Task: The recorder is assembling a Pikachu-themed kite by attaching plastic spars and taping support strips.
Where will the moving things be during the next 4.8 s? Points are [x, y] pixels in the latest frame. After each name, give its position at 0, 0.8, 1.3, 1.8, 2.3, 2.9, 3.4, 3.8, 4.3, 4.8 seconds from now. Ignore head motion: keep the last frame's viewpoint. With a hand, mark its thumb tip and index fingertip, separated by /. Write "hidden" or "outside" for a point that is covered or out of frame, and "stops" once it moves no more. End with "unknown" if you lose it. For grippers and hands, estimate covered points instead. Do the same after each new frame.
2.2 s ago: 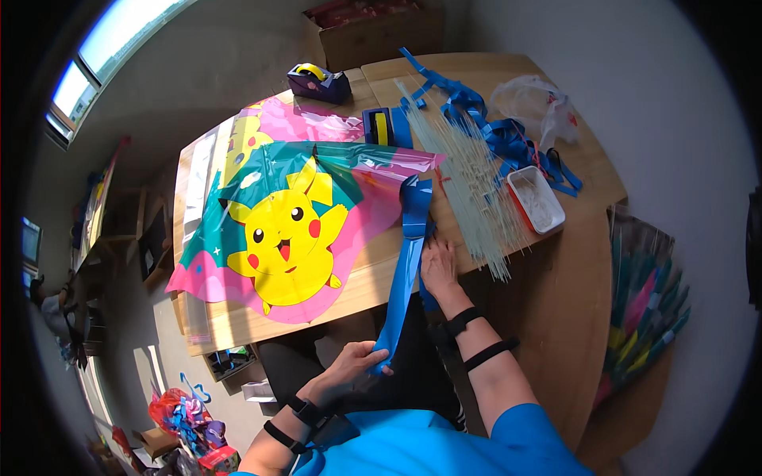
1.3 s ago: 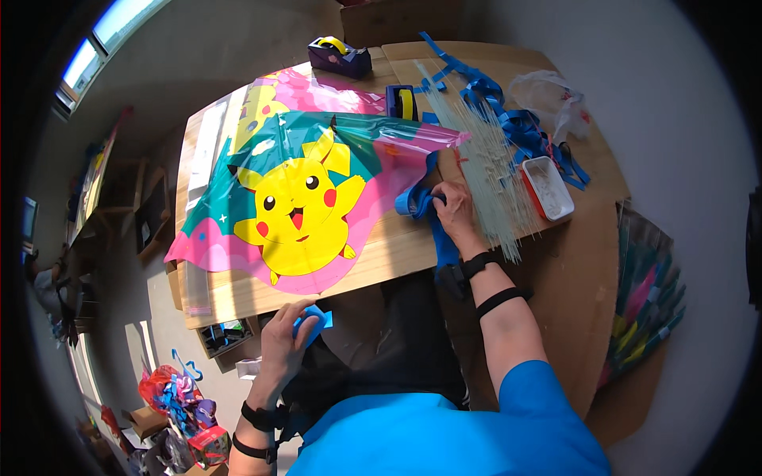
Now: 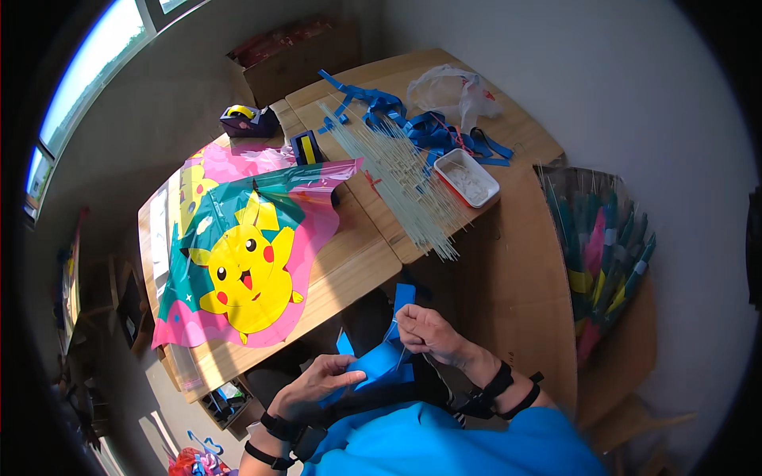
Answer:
bundle of blue plastic strips: [383, 357] [288, 372] [376, 329] [334, 354] [340, 356] [523, 354] [528, 392] [543, 389] [528, 418] [569, 352]
left hand: [364, 378]/[362, 379] [280, 365]/[289, 361] [362, 380]/[368, 374] [316, 352]/[330, 346] [339, 363]/[348, 362] [413, 410]/[416, 385] [469, 447]/[484, 418] [470, 358]/[461, 343] [528, 451]/[528, 432] [539, 385]/[530, 379]
right hand: [399, 319]/[400, 324] [359, 395]/[344, 356] [405, 296]/[367, 289] [357, 382]/[348, 354] [346, 371]/[348, 374] [514, 365]/[482, 376] [560, 436]/[549, 429] [580, 430]/[572, 428] [547, 444]/[552, 447] [656, 343]/[651, 341]

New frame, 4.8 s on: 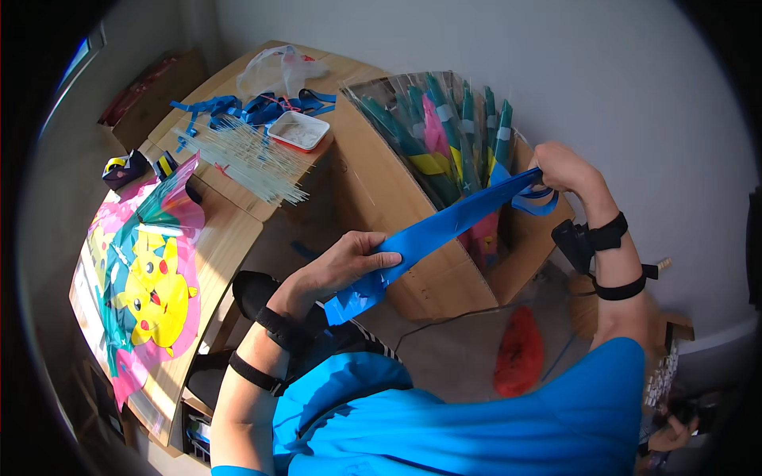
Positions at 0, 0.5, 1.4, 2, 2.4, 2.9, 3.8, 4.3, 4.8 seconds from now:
bundle of blue plastic strips: [443, 226] [438, 242] [435, 248] stops
single blue plastic strip: hidden hidden hidden hidden hidden hidden [237, 370] [209, 383] [200, 356]
left hand: [403, 259]/[402, 263] [412, 253]/[408, 257] [424, 257]/[420, 243] [367, 271]/[364, 257] [376, 280]/[373, 264] [366, 280]/[362, 267] [257, 434]/[263, 434] [187, 379]/[203, 353] [200, 358]/[205, 356]
right hand: [546, 181]/[540, 182] [506, 224]/[502, 207] [466, 250]/[446, 235] [447, 247]/[440, 227] [446, 249]/[438, 221] [487, 238]/[467, 196] [208, 274]/[203, 280] [179, 356]/[172, 346] [193, 349]/[200, 348]

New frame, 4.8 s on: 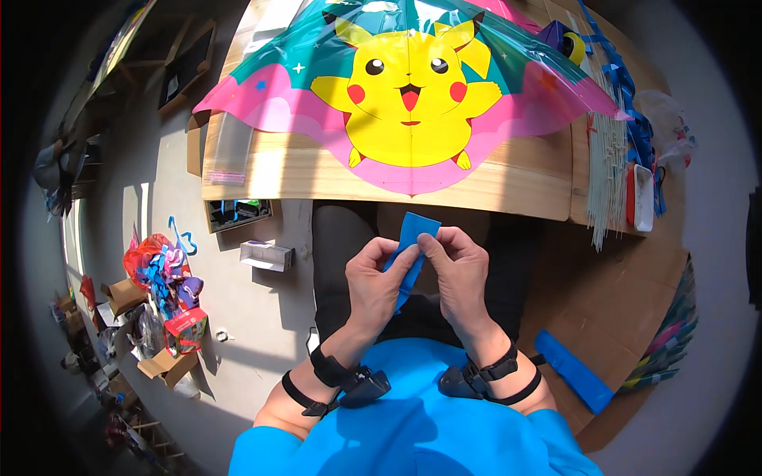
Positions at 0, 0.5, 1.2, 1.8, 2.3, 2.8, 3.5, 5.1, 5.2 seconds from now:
single blue plastic strip: [413, 244] [407, 231] [403, 242] [398, 257] [399, 245] [393, 254] [367, 295] [362, 279] [363, 276]
left hand: [413, 249]/[414, 246] [404, 228]/[401, 230] [401, 223]/[403, 227] [400, 237]/[405, 238] [395, 247]/[398, 248] [378, 253]/[384, 231] [368, 286]/[377, 277] [351, 297]/[352, 288] [351, 289]/[353, 282]
right hand: [423, 238]/[422, 237] [413, 219]/[415, 221] [409, 224]/[410, 228] [405, 230]/[412, 243] [403, 238]/[402, 240] [406, 235]/[394, 234] [389, 270]/[378, 270] [361, 294]/[353, 288] [363, 288]/[355, 282]

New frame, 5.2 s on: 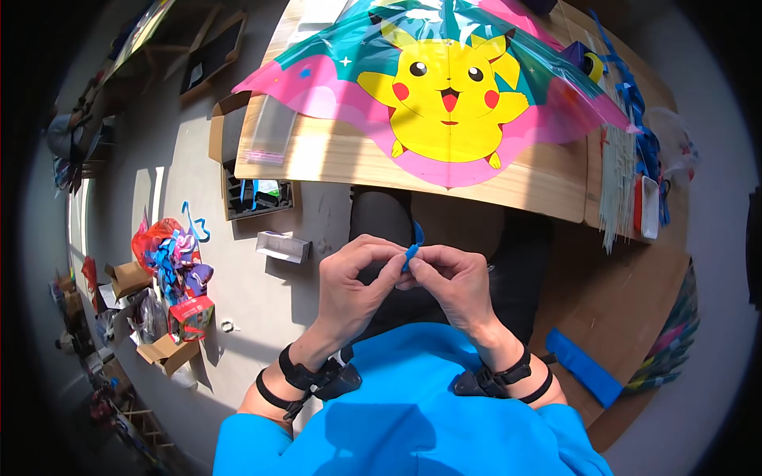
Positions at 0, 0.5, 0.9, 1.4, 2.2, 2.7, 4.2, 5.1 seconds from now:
single blue plastic strip: [413, 250] [421, 237] [418, 239] [442, 217] [447, 237] [452, 240] [440, 284] [478, 208]
left hand: [402, 261]/[404, 255] [407, 249]/[408, 245] [405, 247]/[405, 245] [430, 244]/[435, 210] [440, 237]/[439, 234] [454, 236]/[452, 227] [432, 261]/[431, 261] [429, 191]/[451, 157]
right hand: [413, 262]/[403, 257] [418, 252]/[406, 248] [421, 249]/[408, 246] [453, 210]/[442, 211] [454, 230]/[458, 223] [470, 228]/[476, 222] [452, 265]/[449, 257] [494, 184]/[494, 185]

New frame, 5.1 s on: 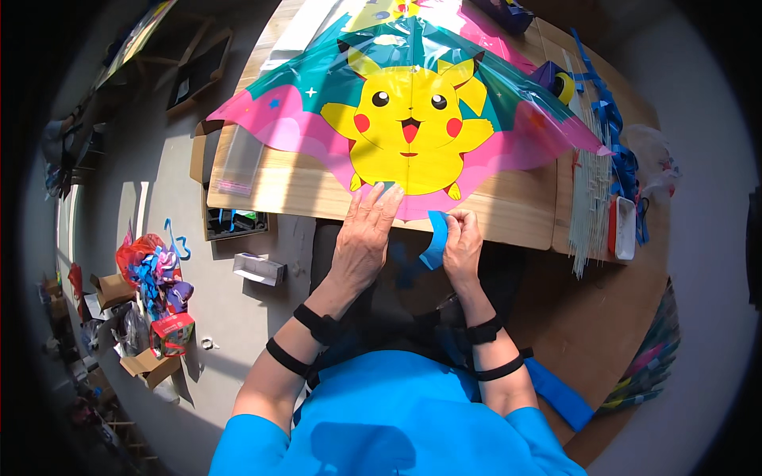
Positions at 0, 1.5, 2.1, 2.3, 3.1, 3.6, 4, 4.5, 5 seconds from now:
Pikachu kite: [410, 118] [410, 118] [410, 118] [410, 118] [410, 118] [410, 118] [413, 90] [408, 96] [408, 96]
single blue plastic strip: [435, 240] [413, 213] [413, 213] [412, 213] [417, 196] [410, 208] stops
left hand: [383, 227]/[402, 193] [406, 224]/[413, 198] [405, 221]/[413, 199] [405, 221]/[413, 198] [407, 223]/[419, 195] [400, 215]/[409, 191] [399, 218]/[406, 192] [405, 222]/[412, 192] [407, 225]/[411, 192]
right hand: [451, 216]/[452, 217] [425, 217]/[426, 191] [425, 216]/[427, 188] [425, 215]/[427, 187] [423, 208]/[429, 185] [512, 182]/[522, 175] [554, 134]/[562, 127] [561, 130]/[558, 139] [557, 119]/[558, 129]

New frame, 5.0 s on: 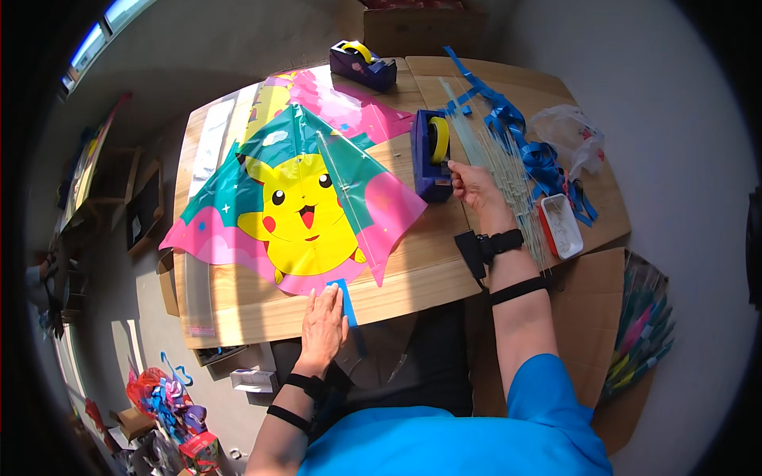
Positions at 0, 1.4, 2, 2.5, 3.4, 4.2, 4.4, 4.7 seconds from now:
left hand: [345, 318]/[339, 290] [364, 323]/[342, 290] [363, 325]/[344, 293] [360, 324]/[344, 292] [360, 324]/[345, 291] [354, 320]/[342, 287] [346, 306]/[336, 288] [366, 317]/[374, 302]
right hand: [448, 161]/[453, 170] [369, 270]/[362, 274] [346, 278]/[345, 280] [345, 277]/[346, 280] [350, 264]/[353, 262] [343, 252]/[354, 251] [396, 297]/[400, 295] [510, 385]/[512, 383]

